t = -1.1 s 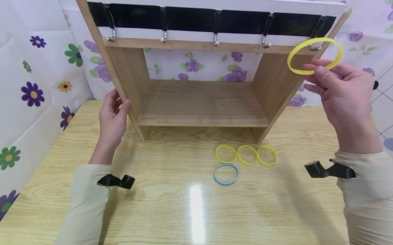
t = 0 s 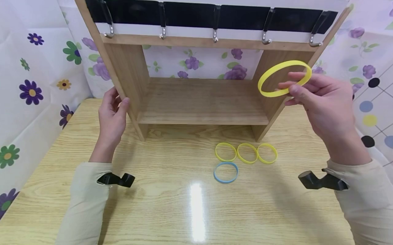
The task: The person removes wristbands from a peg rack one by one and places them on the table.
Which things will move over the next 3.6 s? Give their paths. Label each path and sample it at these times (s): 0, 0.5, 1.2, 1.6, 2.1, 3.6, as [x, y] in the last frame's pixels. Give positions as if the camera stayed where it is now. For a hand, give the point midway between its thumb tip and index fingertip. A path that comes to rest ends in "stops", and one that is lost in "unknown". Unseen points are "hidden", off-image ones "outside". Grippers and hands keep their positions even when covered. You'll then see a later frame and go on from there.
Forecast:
yellow wristband: [284, 79] [267, 102] [259, 131] [258, 149] [254, 165] [251, 174]
right hand: [284, 83] [270, 102] [264, 128] [262, 145] [259, 160] [257, 169]

